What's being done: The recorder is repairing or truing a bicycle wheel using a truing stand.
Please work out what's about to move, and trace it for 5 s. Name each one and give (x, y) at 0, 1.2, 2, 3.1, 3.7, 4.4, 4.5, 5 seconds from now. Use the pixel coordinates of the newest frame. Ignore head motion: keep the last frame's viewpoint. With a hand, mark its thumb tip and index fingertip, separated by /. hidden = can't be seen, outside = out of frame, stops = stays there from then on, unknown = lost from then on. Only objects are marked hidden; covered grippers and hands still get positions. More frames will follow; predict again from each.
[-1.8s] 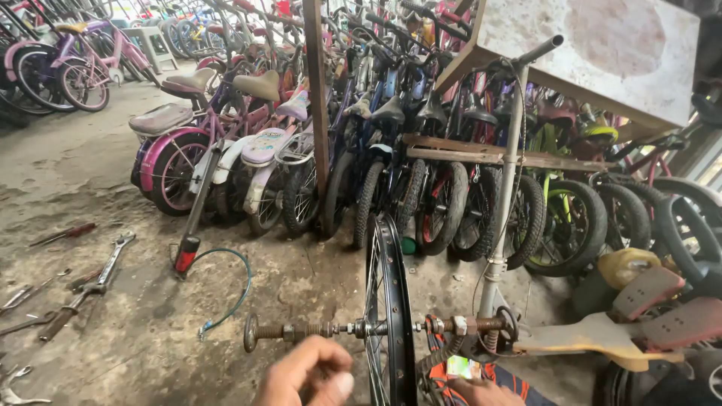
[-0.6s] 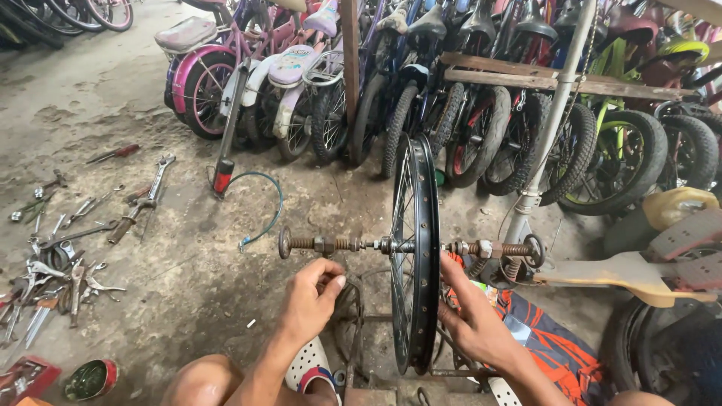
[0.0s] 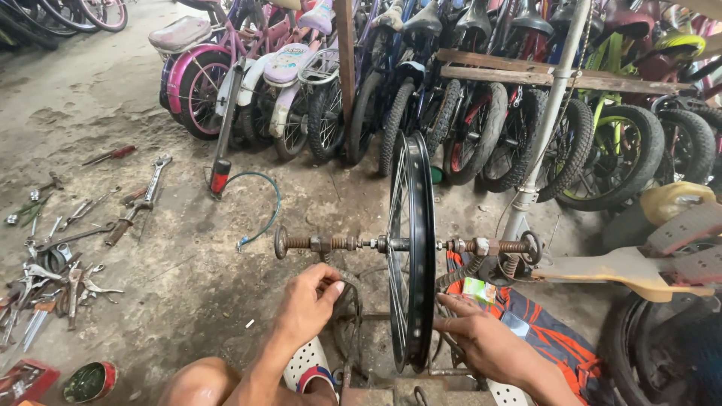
rusty metal truing stand: (400, 319) (400, 319) (429, 319) (423, 338) (421, 337) (414, 328) stops
left hand: (339, 284)/(338, 278) (330, 283)/(329, 275) (298, 211)/(300, 241) (291, 224)/(304, 232) (386, 246)/(391, 206) (384, 340)/(399, 332) (386, 339)/(395, 329) (386, 332)/(389, 327)
right hand: (452, 337)/(430, 321) (487, 303)/(487, 282) (533, 217)/(536, 234) (535, 228)/(538, 235) (511, 248)/(540, 223) (507, 264)/(533, 230) stops

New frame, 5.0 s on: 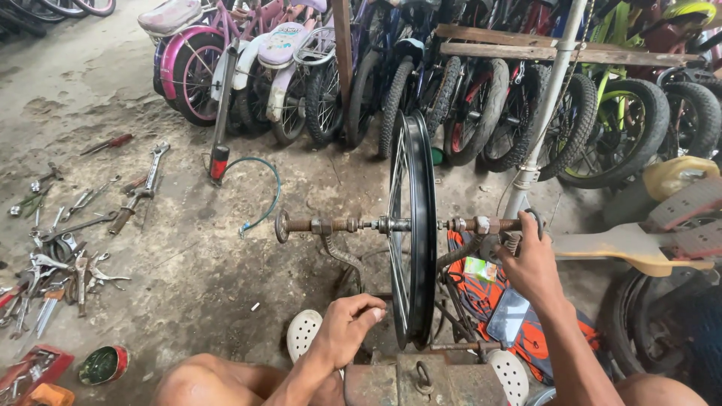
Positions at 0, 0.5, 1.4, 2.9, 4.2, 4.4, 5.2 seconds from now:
black spoked bicycle wheel: (413, 228) (414, 227) (415, 225) (400, 223) (400, 223) (400, 223) (405, 192)
rusty metal truing stand: (408, 310) (408, 310) (408, 310) (408, 310) (408, 310) (390, 302) (407, 312)
left hand: (379, 314)/(382, 308) (378, 312)/(383, 308) (377, 310)/(382, 307) (363, 309)/(366, 301) (292, 187)/(274, 203) (294, 191)/(282, 215) (307, 204)/(304, 219)
right hand: (498, 247)/(524, 210) (497, 250)/(524, 212) (499, 253)/(529, 210) (496, 326)/(509, 371) (567, 211)/(584, 232) (502, 205)/(504, 236) (510, 206)/(527, 233)

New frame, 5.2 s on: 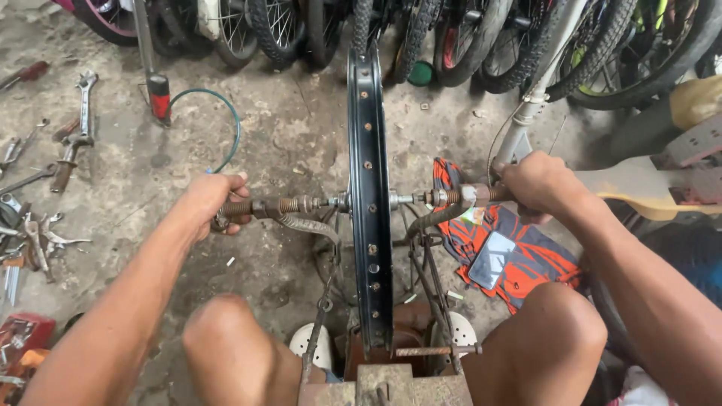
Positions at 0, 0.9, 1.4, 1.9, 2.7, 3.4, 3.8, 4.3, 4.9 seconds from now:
left hand: (243, 177)/(244, 195) (218, 194)/(226, 216) (214, 187)/(230, 217) (195, 194)/(220, 201) (217, 190)/(226, 219) (215, 207)/(226, 219) (209, 190)/(222, 209) (210, 197)/(218, 219) (199, 186)/(210, 199)
right hand: (503, 166)/(519, 199) (478, 159)/(486, 199) (480, 158)/(481, 196) (504, 153)/(496, 168) (481, 158)/(486, 186) (478, 151)/(496, 198) (494, 158)/(493, 179) (484, 149)/(500, 198) (495, 150)/(491, 168)

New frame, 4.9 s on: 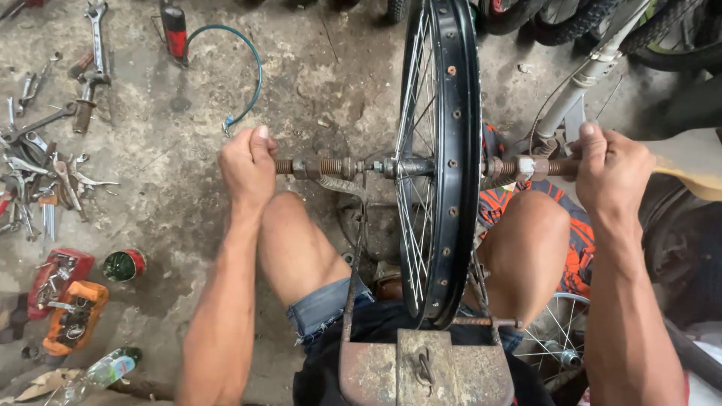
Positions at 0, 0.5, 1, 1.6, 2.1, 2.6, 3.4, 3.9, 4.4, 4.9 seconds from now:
black spoked bicycle wheel: (438, 166) (440, 168) (436, 165) (439, 176) (444, 157) (441, 161) (453, 161) (446, 166) (448, 165) (441, 170)
left hand: (260, 126)/(268, 141) (279, 126)/(275, 164) (260, 126)/(271, 148) (277, 136)/(282, 170) (252, 127)/(269, 138) (280, 122)/(280, 155) (280, 125)/(282, 154) (259, 133)/(271, 143) (277, 124)/(284, 152) (261, 141)/(277, 151)
right hand: (590, 125)/(577, 146) (585, 115)/(588, 167) (584, 120)/(573, 151) (566, 134)/(560, 179) (598, 124)/(580, 143) (560, 122)/(559, 166) (575, 128)/(577, 163) (589, 127)/(580, 147) (564, 137)/(565, 160) (583, 128)/(572, 155)

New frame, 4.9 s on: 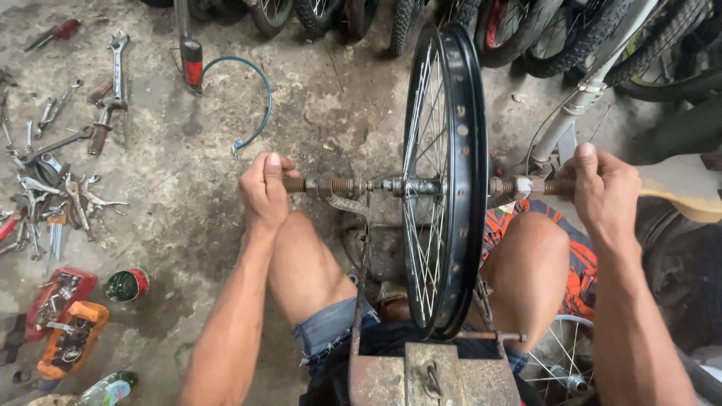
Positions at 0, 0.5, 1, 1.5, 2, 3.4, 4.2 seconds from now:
black spoked bicycle wheel: (446, 184) (447, 177) (445, 177) (448, 181) (443, 178) (441, 177) (438, 171)
left hand: (272, 154)/(286, 164) (283, 136)/(288, 162) (276, 139)/(285, 163) (280, 140)/(286, 161) (288, 135)/(289, 169) (274, 136)/(286, 165) (256, 141)/(277, 152)
right hand: (582, 144)/(571, 171) (566, 147)/(565, 171) (596, 127)/(569, 167) (580, 146)/(577, 162) (568, 132)/(561, 182) (604, 149)/(578, 165) (606, 153)/(579, 161)

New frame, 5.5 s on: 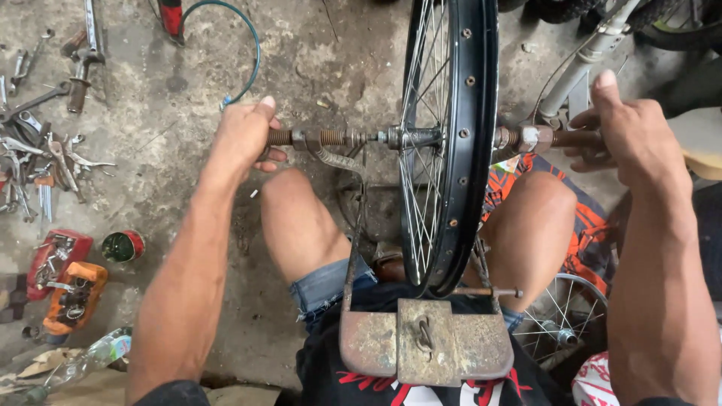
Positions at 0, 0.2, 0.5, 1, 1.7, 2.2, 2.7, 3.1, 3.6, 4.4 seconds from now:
left hand: (267, 98)/(277, 126) (264, 91)/(275, 124) (262, 90)/(275, 123) (250, 92)/(274, 117) (244, 107)/(268, 114) (270, 90)/(278, 125) (257, 92)/(275, 114) (255, 96)/(273, 112) (255, 102)/(271, 109) (329, 208)/(335, 210)
right hand: (604, 76)/(578, 124) (584, 89)/(574, 123) (577, 96)/(573, 124) (586, 95)/(582, 123) (594, 97)/(580, 116) (583, 99)/(577, 129) (595, 92)/(580, 120) (603, 93)/(582, 121) (611, 93)/(589, 115) (449, 268)/(434, 261)

